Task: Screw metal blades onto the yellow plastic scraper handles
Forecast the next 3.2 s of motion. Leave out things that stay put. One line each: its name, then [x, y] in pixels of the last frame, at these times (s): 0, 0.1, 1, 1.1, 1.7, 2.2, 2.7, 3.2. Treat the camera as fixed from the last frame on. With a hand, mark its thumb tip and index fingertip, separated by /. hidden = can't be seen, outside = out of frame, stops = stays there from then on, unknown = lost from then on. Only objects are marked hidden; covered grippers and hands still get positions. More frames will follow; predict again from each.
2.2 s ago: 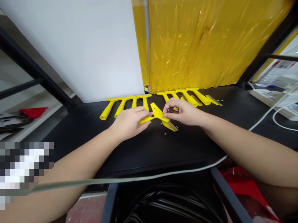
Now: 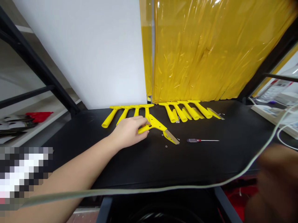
metal blade with yellow clamp plate: [171, 137] [171, 137] [168, 135] [167, 134] [162, 126] hidden hidden hidden

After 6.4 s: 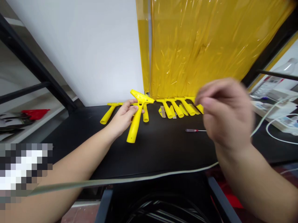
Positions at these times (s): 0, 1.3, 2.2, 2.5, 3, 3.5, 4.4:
yellow plastic scraper handle: [137, 116] [149, 99] [159, 112] [158, 113] [157, 109] stops
left hand: [140, 108]/[139, 104] [150, 111]/[152, 106] [164, 123]/[163, 117] [162, 123]/[163, 118] [161, 120]/[163, 117] [161, 119]/[163, 113] [149, 112]/[150, 112]
right hand: [208, 96]/[206, 94] [169, 115]/[166, 111] [170, 116]/[167, 111] [170, 116]/[167, 111] [170, 116]/[167, 111] [169, 116]/[167, 111] [161, 119]/[157, 116]

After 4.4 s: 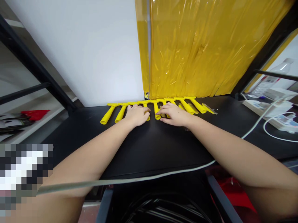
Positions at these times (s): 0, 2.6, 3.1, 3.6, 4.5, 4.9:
small screwdriver: [193, 129] [193, 129] [190, 121] [166, 111] [162, 117] [163, 118]
yellow scraper with metal blade: [146, 108] [141, 101] [153, 130] [154, 134] stops
left hand: [148, 112]/[150, 112] [141, 123]/[145, 109] [154, 132]/[151, 132] [154, 139]/[151, 135] [155, 137]/[150, 134] [155, 137]/[150, 134]

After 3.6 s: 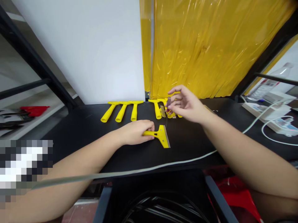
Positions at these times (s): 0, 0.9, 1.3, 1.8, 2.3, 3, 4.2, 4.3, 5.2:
small screwdriver: [168, 111] [164, 117] [165, 118] [166, 120] [167, 120] [168, 119] [170, 120] [170, 119] [166, 127]
right hand: [168, 110]/[170, 97] [162, 115]/[167, 107] [163, 110]/[171, 108] [166, 100]/[170, 105] [166, 101]/[169, 106] [168, 99]/[168, 105] [171, 96]/[171, 105] [174, 95]/[175, 104] [163, 122]/[169, 118]

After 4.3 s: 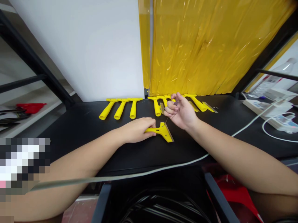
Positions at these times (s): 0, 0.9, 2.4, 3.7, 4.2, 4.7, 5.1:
small screwdriver: [169, 116] [164, 123] [163, 125] [172, 121] [169, 120] [168, 117] [167, 117]
left hand: [156, 134]/[152, 132] [152, 133]/[149, 129] [152, 133]/[149, 129] [152, 132]/[150, 129] [156, 126]/[160, 112] [161, 113]/[159, 105] [160, 111]/[158, 108]
right hand: [173, 91]/[174, 100] [161, 118]/[168, 115] [163, 105]/[165, 111] [174, 91]/[166, 108] [170, 94]/[163, 110] [158, 113]/[163, 113] [158, 121]/[164, 114]

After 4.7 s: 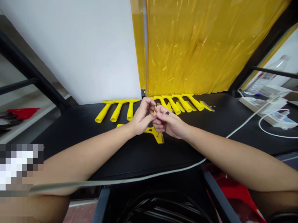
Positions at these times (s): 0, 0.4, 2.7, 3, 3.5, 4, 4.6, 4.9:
small screwdriver: [165, 118] [165, 118] [160, 123] [159, 124] [162, 125] [159, 124] [159, 125] [161, 120]
left hand: [158, 114]/[156, 106] [158, 112]/[156, 109] [165, 121]/[156, 118] [166, 123]/[157, 119] [166, 129]/[162, 120] [166, 129]/[167, 115] [165, 132]/[161, 113] [158, 139]/[162, 116]
right hand: [154, 114]/[160, 114] [155, 123]/[161, 115] [177, 114]/[177, 106] [155, 115]/[162, 115] [162, 114]/[161, 118] [160, 115]/[159, 118] [160, 118]/[159, 123] [162, 114]/[163, 117]

